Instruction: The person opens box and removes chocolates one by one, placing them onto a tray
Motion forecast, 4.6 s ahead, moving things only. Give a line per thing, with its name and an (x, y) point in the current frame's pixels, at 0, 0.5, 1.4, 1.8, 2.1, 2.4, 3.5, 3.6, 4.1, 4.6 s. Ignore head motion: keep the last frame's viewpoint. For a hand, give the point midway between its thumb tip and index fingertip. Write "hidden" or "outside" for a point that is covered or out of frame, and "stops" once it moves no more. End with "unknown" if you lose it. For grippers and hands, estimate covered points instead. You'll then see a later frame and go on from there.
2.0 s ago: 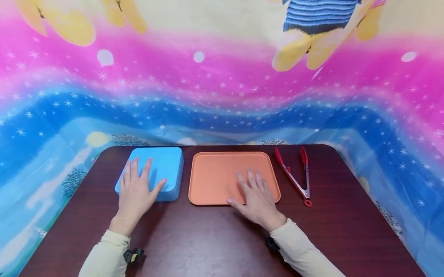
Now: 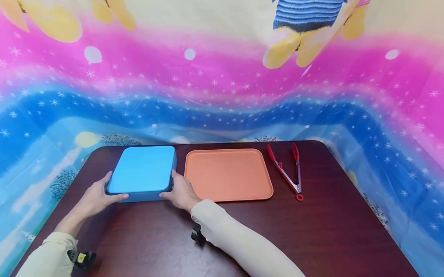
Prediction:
blue square lid: (142, 168) (143, 168) (143, 168) (142, 167) (142, 165) (142, 164) (145, 151) (145, 150) (149, 159) (154, 173)
left hand: (119, 183) (119, 184) (120, 183) (119, 181) (119, 178) (119, 176) (120, 163) (119, 163) (118, 166) (123, 176)
right hand: (168, 181) (167, 182) (166, 179) (164, 177) (165, 174) (167, 174) (172, 160) (173, 160) (180, 168) (185, 181)

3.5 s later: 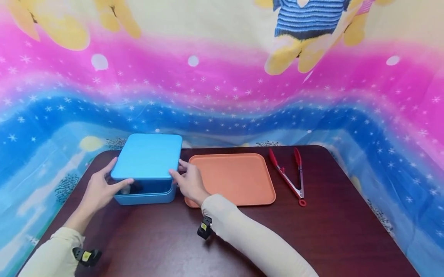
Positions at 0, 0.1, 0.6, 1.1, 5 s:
blue square lid: (148, 155) (149, 154) (152, 163) (157, 177) (102, 238)
left hand: (124, 167) (123, 167) (122, 169) (126, 180) unknown
right hand: (175, 164) (176, 164) (182, 172) (188, 185) (143, 239)

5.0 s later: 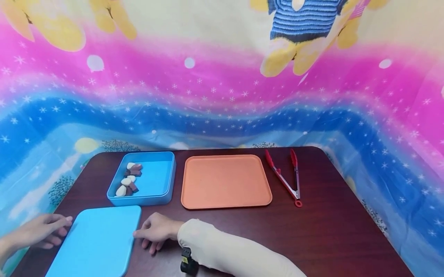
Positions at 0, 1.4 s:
right hand: (138, 241) (198, 221)

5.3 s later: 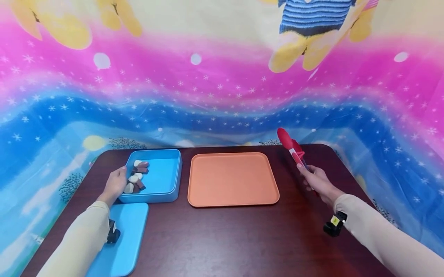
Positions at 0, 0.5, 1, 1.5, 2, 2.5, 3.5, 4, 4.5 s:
red-tipped metal tongs: (296, 156) (275, 158) (242, 168) (221, 167) (199, 169) (181, 171) (167, 177) (163, 184) (164, 182)
right hand: (301, 168) (283, 167) (250, 175) (225, 174) (208, 178) (191, 178) (177, 185) (173, 190) (175, 189)

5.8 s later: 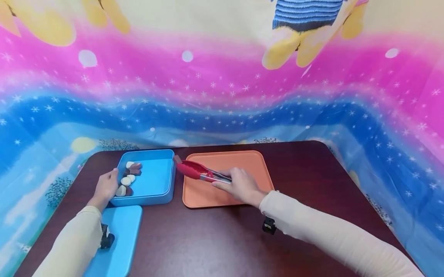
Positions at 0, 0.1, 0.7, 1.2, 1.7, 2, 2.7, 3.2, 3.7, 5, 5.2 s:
red-tipped metal tongs: (205, 174) (211, 174) (213, 172) (213, 172) (215, 167) (211, 168) (215, 164) (199, 165) (180, 168) (163, 180) (156, 183)
brown chocolate piece: (178, 159) (182, 159) (192, 159) stops
right hand: (215, 180) (218, 179) (220, 178) (219, 178) (222, 174) (219, 172) (222, 171) (208, 176) (190, 177) (173, 183) (169, 191)

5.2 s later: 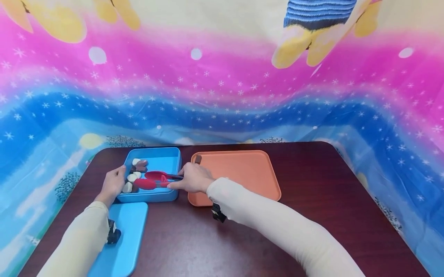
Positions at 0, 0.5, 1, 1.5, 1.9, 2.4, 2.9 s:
red-tipped metal tongs: (162, 181) (156, 185) (155, 185) (160, 178) (168, 175) (177, 174) (188, 172)
brown chocolate piece: (135, 189) (135, 189) (135, 187) (135, 176) (140, 169) (148, 165) (158, 161)
right hand: (175, 189) (173, 189) (171, 190) (174, 187) (178, 181) (188, 181) (197, 177)

